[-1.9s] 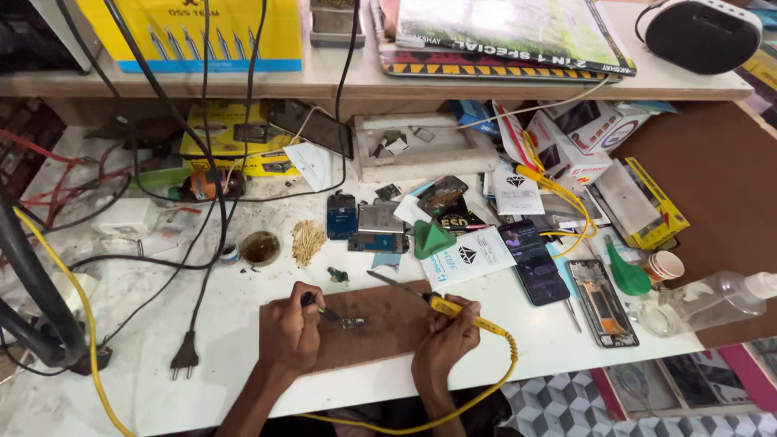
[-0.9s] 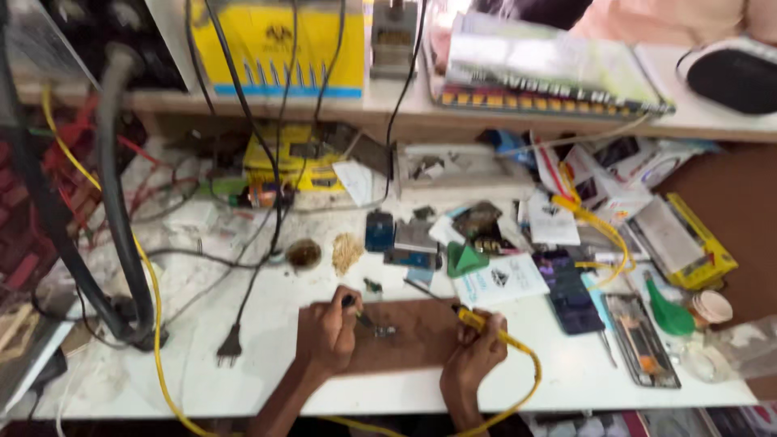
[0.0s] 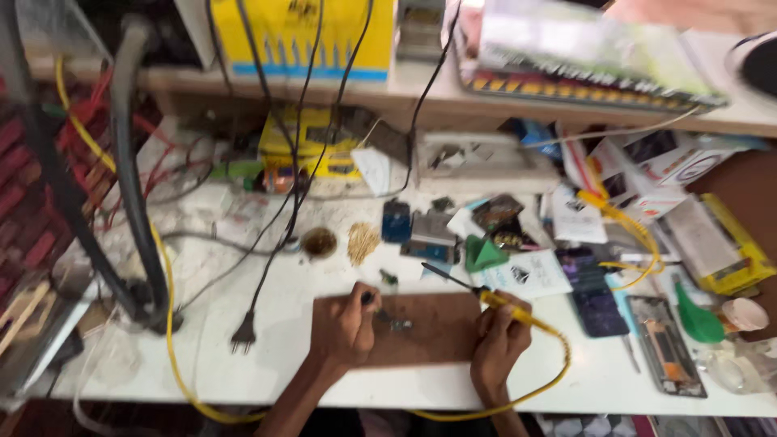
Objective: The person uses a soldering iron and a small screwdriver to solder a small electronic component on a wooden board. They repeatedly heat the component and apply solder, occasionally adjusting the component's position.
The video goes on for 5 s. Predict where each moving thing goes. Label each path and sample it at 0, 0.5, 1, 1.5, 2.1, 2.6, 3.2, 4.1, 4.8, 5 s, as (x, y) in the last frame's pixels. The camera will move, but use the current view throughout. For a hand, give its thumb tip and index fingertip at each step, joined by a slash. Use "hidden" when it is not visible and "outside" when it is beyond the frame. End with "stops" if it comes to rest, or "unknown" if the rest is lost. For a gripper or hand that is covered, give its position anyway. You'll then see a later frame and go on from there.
yellow soldering iron: (495, 300) (494, 310) (486, 314) (486, 314) (478, 313) (490, 302) (394, 240) (376, 251) (463, 250) (499, 284)
left hand: (371, 293)/(375, 292) (369, 285)/(374, 291) (372, 285)/(375, 290) (362, 294)/(369, 287) (364, 288)/(371, 290) (364, 296)/(370, 292) (361, 301)/(363, 301) (362, 304)/(366, 308) (363, 307)/(365, 309) (364, 298)/(367, 301)
right hand: (508, 299)/(496, 292) (520, 304)/(502, 309) (510, 302)/(492, 311) (506, 302)/(488, 310) (496, 301)/(480, 307) (514, 293)/(493, 296) (402, 244)/(390, 228) (377, 256)/(366, 257) (491, 254)/(461, 250) (525, 283)/(496, 285)

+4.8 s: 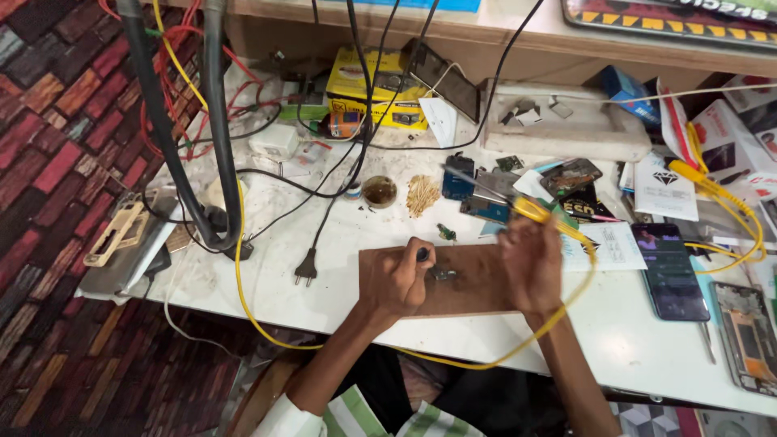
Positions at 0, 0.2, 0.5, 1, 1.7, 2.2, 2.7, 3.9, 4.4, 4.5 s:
yellow soldering iron: (531, 211) (564, 249) (554, 280) (547, 302) (537, 299) (540, 298) (538, 300) (532, 297) (512, 289) (503, 283)
left hand: (426, 254)/(427, 257) (428, 246)/(430, 250) (423, 240)/(425, 244) stops
right hand: (560, 217)/(528, 210) (593, 251)/(561, 250) (586, 271)/(562, 279) (582, 296)/(550, 302) (570, 289)/(539, 298) (570, 293)/(544, 299) (571, 291)/(540, 298) (561, 290)/(534, 298) (534, 274)/(514, 285) (521, 265)/(506, 282)

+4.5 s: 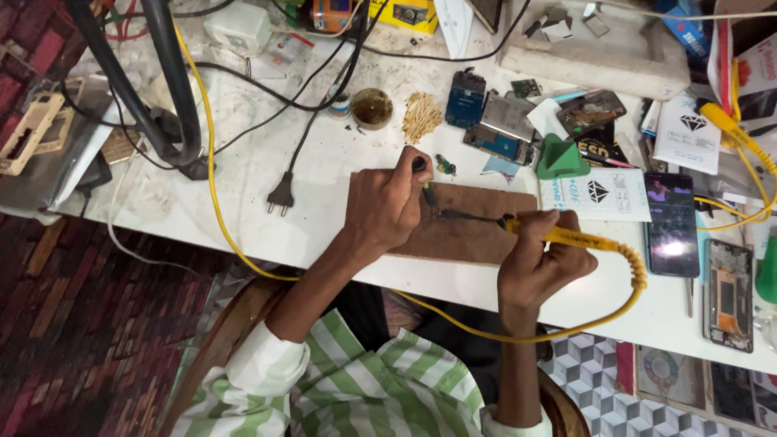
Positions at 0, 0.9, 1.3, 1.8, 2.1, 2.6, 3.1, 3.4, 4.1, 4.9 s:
yellow soldering iron: (522, 227) (551, 250) (569, 237) (566, 247) (553, 245) (542, 239) (538, 238) (540, 235) (537, 239) (537, 249)
black and green screwdriver: (425, 183) (376, 256) (411, 183) (428, 180) (432, 185) (434, 187) (434, 188) (407, 210) (403, 203) (345, 203)
left hand: (425, 171)/(427, 170) (372, 247)/(380, 241) (406, 177)/(411, 174) (421, 170)/(427, 169) (424, 172)/(430, 173) (431, 181)/(435, 181) (433, 175)/(436, 176) (392, 235)/(422, 217) (381, 246)/(421, 218) (415, 249)/(424, 231)
right hand: (550, 209)/(525, 224) (597, 261)/(558, 250) (615, 249)/(573, 236) (615, 254)/(578, 247) (601, 245)/(561, 244) (583, 235)/(545, 240) (577, 230)/(541, 235) (576, 227)/(541, 233) (574, 233)/(539, 239) (577, 241)/(543, 247)

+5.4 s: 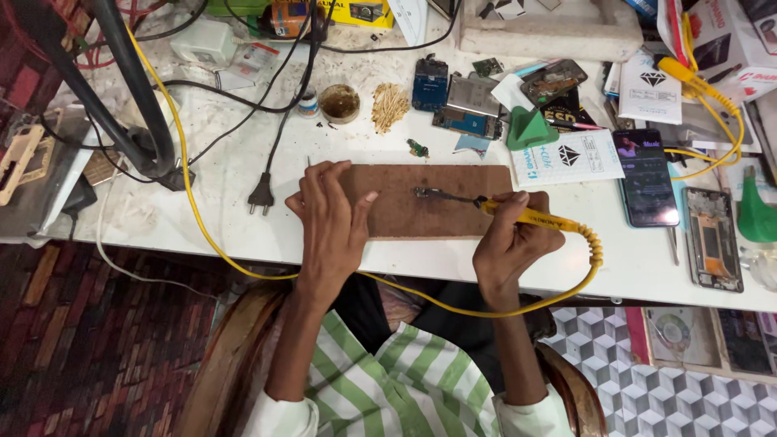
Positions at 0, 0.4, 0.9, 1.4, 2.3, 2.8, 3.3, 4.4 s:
yellow soldering iron: (500, 210) (483, 197) (475, 176) (465, 182) (446, 189) (444, 182) (418, 175) (417, 184)
smartphone with lit screen: (645, 177) (645, 177) (645, 177) (645, 177) (649, 184) (633, 191) stops
left hand: (370, 192)/(341, 163) (469, 223)/(473, 168) (485, 181)/(478, 164) (467, 181)/(467, 176) (448, 180)/(451, 184) (447, 177)/(449, 175) (431, 173)/(434, 171) (430, 180)/(431, 176)
right hand: (519, 189)/(499, 201) (470, 183)/(481, 180) (508, 191)/(586, 165) (605, 209)/(669, 207) (618, 219)/(737, 205) (680, 227)/(660, 204) (693, 235)/(649, 223) (668, 237)/(642, 232)

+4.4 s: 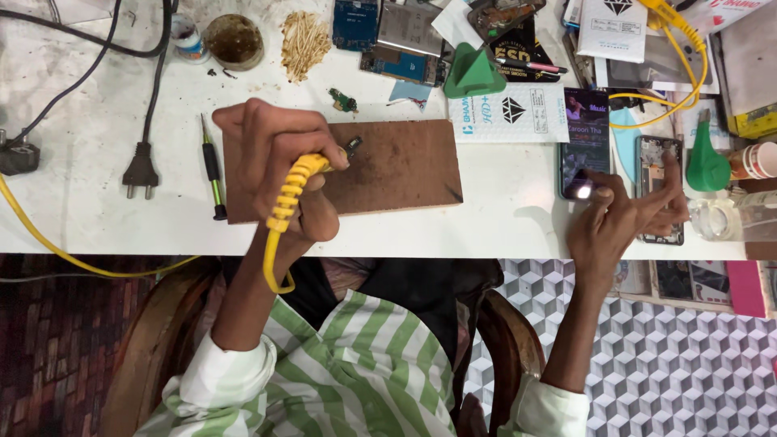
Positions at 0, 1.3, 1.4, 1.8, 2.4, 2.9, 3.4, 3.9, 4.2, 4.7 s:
yellow soldering iron: (312, 165) (312, 186) (308, 186) (318, 145) (319, 173) (321, 175) (309, 139) (328, 162) (313, 165) (304, 169)
small circuit board component: (352, 144) (359, 138) (362, 139) (360, 136) (371, 155) (364, 153) (354, 162) (371, 165) (373, 167) (375, 161)
left hand: (326, 162)/(335, 148) (290, 196)/(295, 192) (276, 204)/(285, 184) (297, 149)/(310, 136) (282, 184)/(299, 168) (290, 190)/(310, 166) (286, 131)/(307, 121) (297, 170)/(324, 142) (279, 173)/(303, 147) (264, 181)/(291, 154)
right hand: (615, 192)/(588, 181) (680, 234)/(640, 187) (683, 232)/(637, 185) (683, 234)/(636, 183) (679, 225)/(657, 177) (678, 227)/(630, 181) (675, 226)/(627, 184) (672, 195)/(647, 173) (630, 195)/(603, 158) (636, 196)/(595, 177)

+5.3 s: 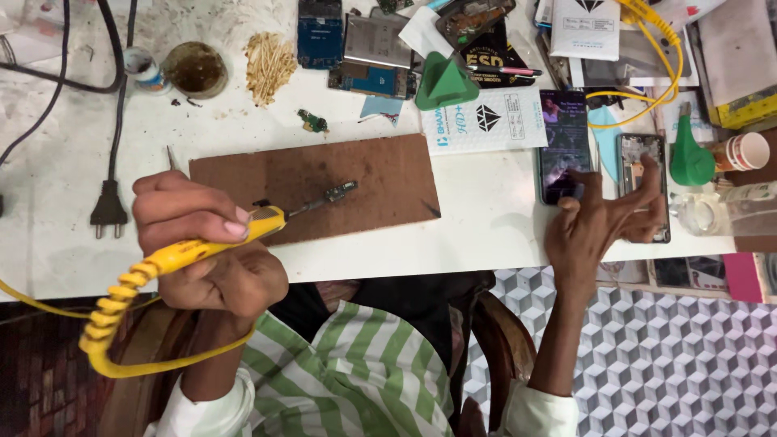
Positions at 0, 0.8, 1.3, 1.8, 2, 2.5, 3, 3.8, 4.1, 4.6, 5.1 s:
yellow soldering iron: (253, 226) (254, 238) (236, 282) (238, 304) (242, 300) (241, 285) (226, 283) (235, 285) (233, 277) (294, 248) (413, 242)
small circuit board component: (341, 191) (344, 175) stops
smartphone with lit screen: (565, 147) (565, 147) (578, 134) (614, 138) (606, 136) stops
left hand: (208, 246)/(227, 226) (228, 248)/(241, 240) (218, 294)/(246, 265) (250, 283)/(255, 277) (252, 284)/(262, 273) (238, 283)/(258, 262) (224, 298)/(245, 273) (225, 305)/(253, 278) (220, 299)/(251, 271) (314, 262)/(314, 264) (407, 306)/(452, 279)
right hand: (576, 192)/(580, 180) (565, 198)/(666, 165) (545, 177)/(643, 151) (593, 182)/(656, 163) (588, 171)/(659, 156) (573, 146)/(687, 116) (562, 129)/(667, 97) (580, 122)/(636, 98) (582, 121)/(643, 93) (569, 161)/(660, 136) (396, 249)/(450, 242)

